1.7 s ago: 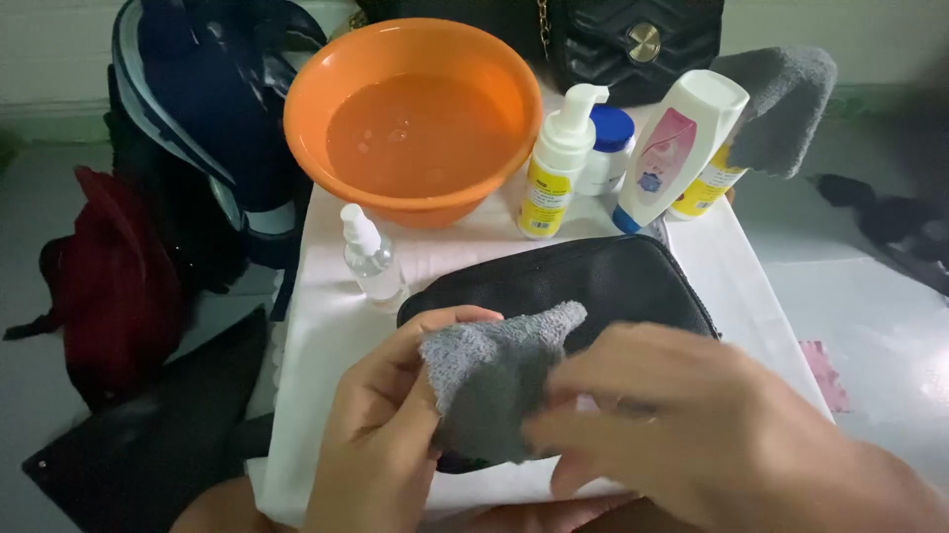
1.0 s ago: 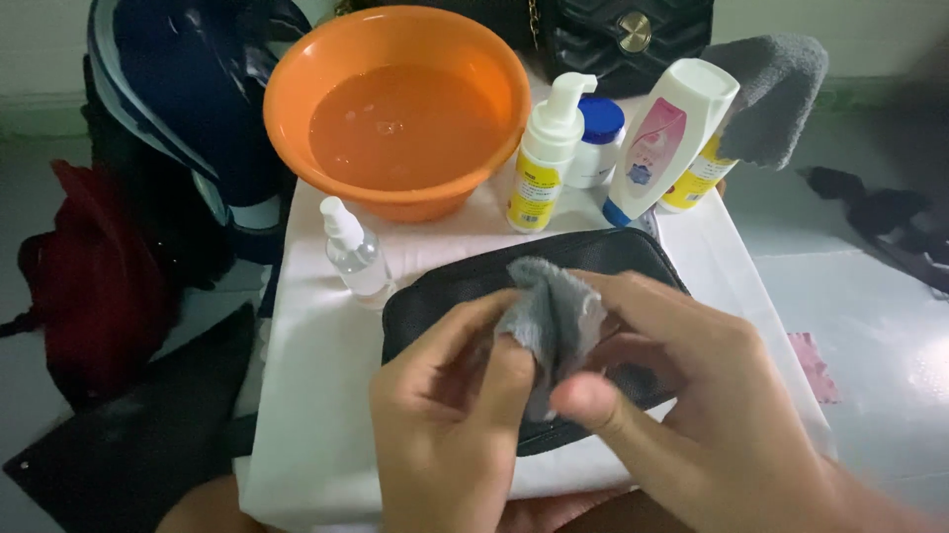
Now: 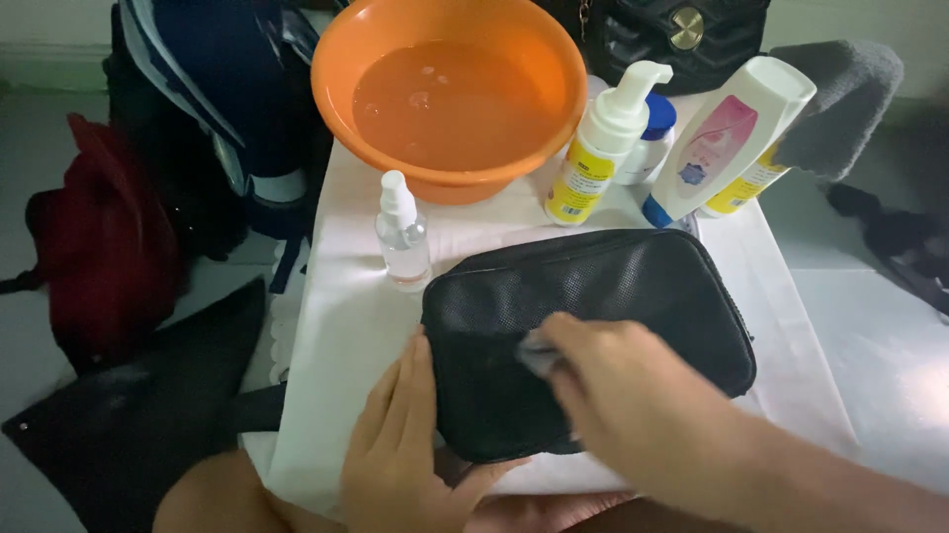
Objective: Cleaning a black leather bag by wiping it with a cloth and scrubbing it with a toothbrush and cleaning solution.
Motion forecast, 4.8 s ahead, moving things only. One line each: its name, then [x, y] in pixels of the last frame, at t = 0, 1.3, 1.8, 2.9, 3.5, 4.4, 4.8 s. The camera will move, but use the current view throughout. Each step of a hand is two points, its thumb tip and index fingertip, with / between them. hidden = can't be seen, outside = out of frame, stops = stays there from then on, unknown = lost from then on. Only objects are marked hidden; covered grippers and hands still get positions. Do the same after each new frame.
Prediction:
small grey cleaning cloth: [540, 352] [465, 345] [546, 260] [611, 356] [653, 252] [697, 246] [450, 315]
left hand: [521, 457]/[431, 347] [501, 455]/[424, 361] [504, 453]/[425, 355] [499, 450]/[427, 357] [491, 458]/[425, 354] [498, 449]/[430, 356] [496, 446]/[432, 358]
right hand: [566, 382]/[542, 369] [482, 347]/[458, 337] [577, 279]/[552, 275] [642, 402]/[631, 390] [701, 282]/[664, 274] [719, 273]/[723, 280] [475, 337]/[459, 312]

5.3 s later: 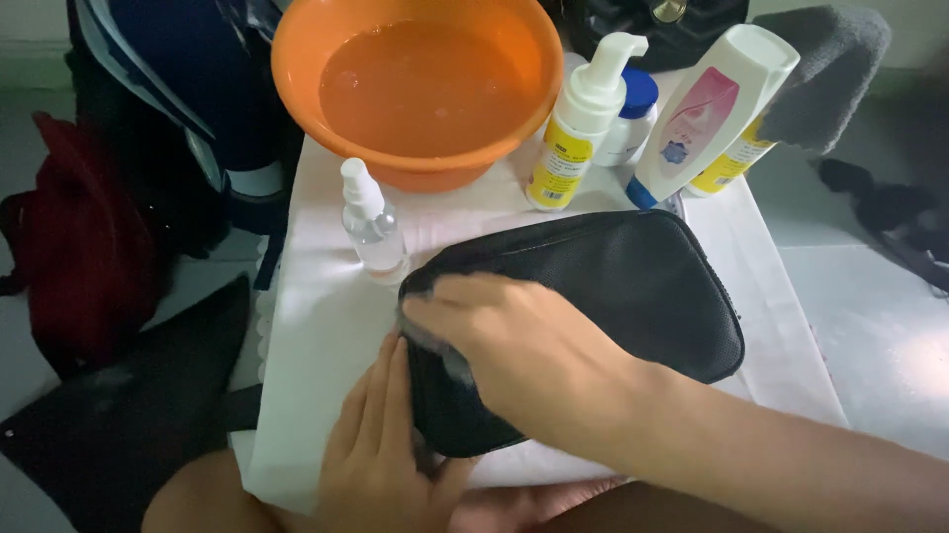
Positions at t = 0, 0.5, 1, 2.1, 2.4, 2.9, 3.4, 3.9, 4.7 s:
small grey cleaning cloth: [426, 335] [632, 224] [749, 382] [497, 405] [562, 305] [441, 385] [534, 275] [624, 219] [637, 294]
right hand: [473, 359]/[414, 321] [710, 241]/[631, 200] [792, 392]/[715, 373] [543, 452]/[506, 404] [609, 297]/[561, 262] [459, 403]/[434, 389] [560, 303]/[542, 282] [645, 240]/[636, 249] [699, 304]/[643, 280]

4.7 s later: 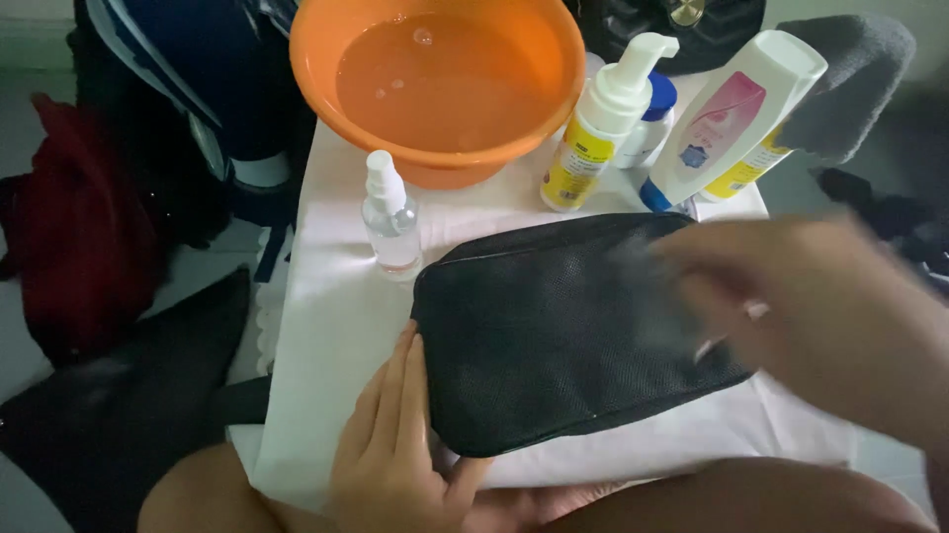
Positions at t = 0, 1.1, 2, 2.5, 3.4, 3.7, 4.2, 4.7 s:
small grey cleaning cloth: [655, 293] [506, 325] [535, 371] [700, 318] [536, 334] [652, 281] [487, 426] [483, 359]
right hand: [720, 305]/[662, 279] [547, 364]/[518, 353] [598, 374]/[535, 367] [770, 334]/[713, 327] [594, 337]/[540, 302] [687, 326]/[677, 311] [515, 406]/[491, 409] [493, 377]/[501, 387]

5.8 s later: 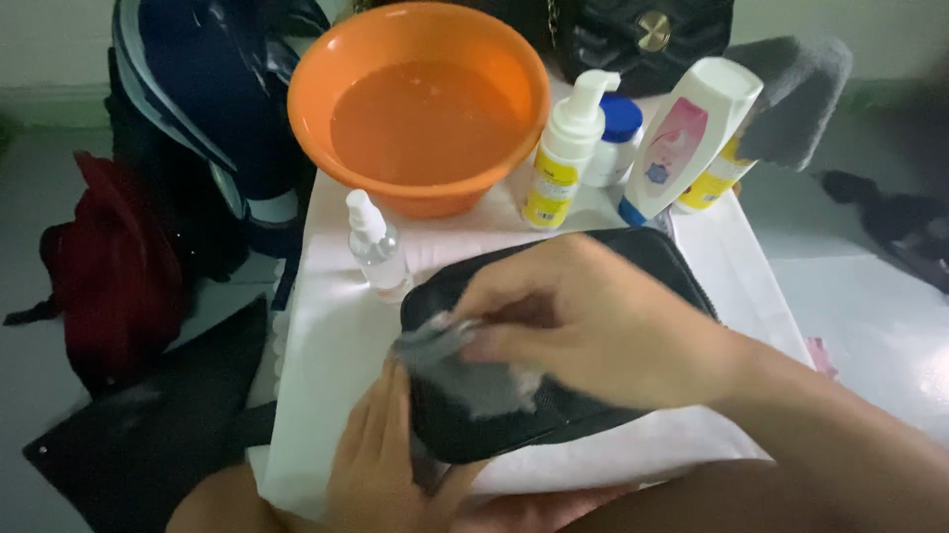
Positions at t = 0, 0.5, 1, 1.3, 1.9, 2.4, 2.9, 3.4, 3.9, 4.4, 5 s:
small grey cleaning cloth: [467, 367] [507, 337] [489, 159] outside [445, 105] [455, 82] [466, 135] [451, 57] [421, 65] [423, 69] [436, 37]
left hand: [490, 452]/[419, 363] [561, 425]/[506, 354] [422, 93]/[419, 62] outside [430, 94]/[441, 90] [451, 16]/[463, 8] [444, 126]/[444, 123] [460, 1]/[458, 42] [431, 33]/[419, 30] [494, 38]/[419, 59] [413, 40]/[416, 47]
right hand: [487, 351]/[458, 357] [507, 340]/[521, 335] [573, 212]/[563, 216] [549, 254]/[535, 222] [533, 277]/[524, 251] [533, 286]/[518, 255] [529, 295]/[514, 264] [525, 302]/[511, 270] [523, 304]/[512, 275] [522, 311]/[508, 279] [521, 310]/[509, 283]

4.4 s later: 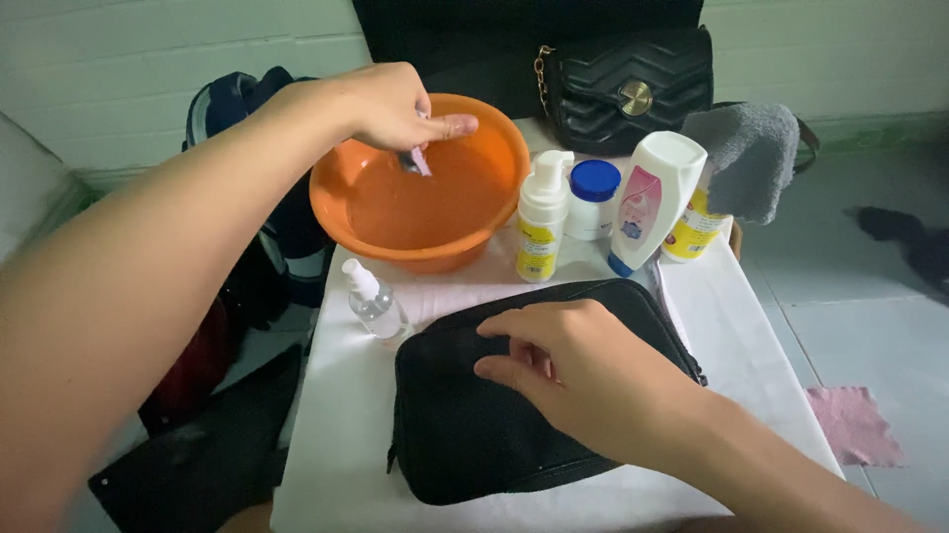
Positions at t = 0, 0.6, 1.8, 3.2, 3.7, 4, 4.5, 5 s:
small grey cleaning cloth: [417, 157] [425, 132] [424, 151] hidden [438, 119] [441, 96] hidden hidden
left hand: [475, 128]/[415, 147] [406, 136]/[409, 142] [460, 115]/[423, 155] [455, 68]/[441, 122] [436, 121]/[443, 140] [452, 92]/[438, 128] [445, 66]/[427, 121] [456, 44]/[426, 131]

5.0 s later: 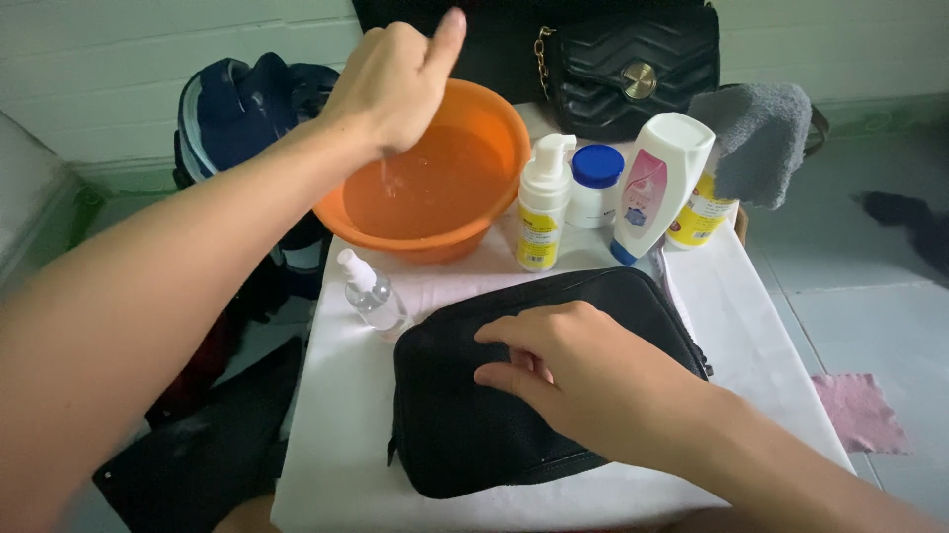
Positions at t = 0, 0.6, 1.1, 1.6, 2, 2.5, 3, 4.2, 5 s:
small grey cleaning cloth: hidden [447, 103] hidden hidden hidden [416, 154] [320, 419] [336, 416] [335, 419]
left hand: [454, 23]/[425, 116] [447, 84]/[452, 118] [451, 46]/[435, 101] [448, 9]/[440, 54] [451, 81]/[421, 116] [478, 139]/[462, 167] [347, 376]/[364, 390] [364, 383]/[380, 404] [367, 388]/[381, 404]
right hand: [490, 384]/[481, 351] [488, 382]/[482, 353] [491, 383]/[485, 354] [491, 384]/[485, 355] [493, 386]/[486, 354] [558, 377]/[514, 352] [563, 322]/[530, 304] [598, 365]/[518, 322] [579, 355]/[502, 302]

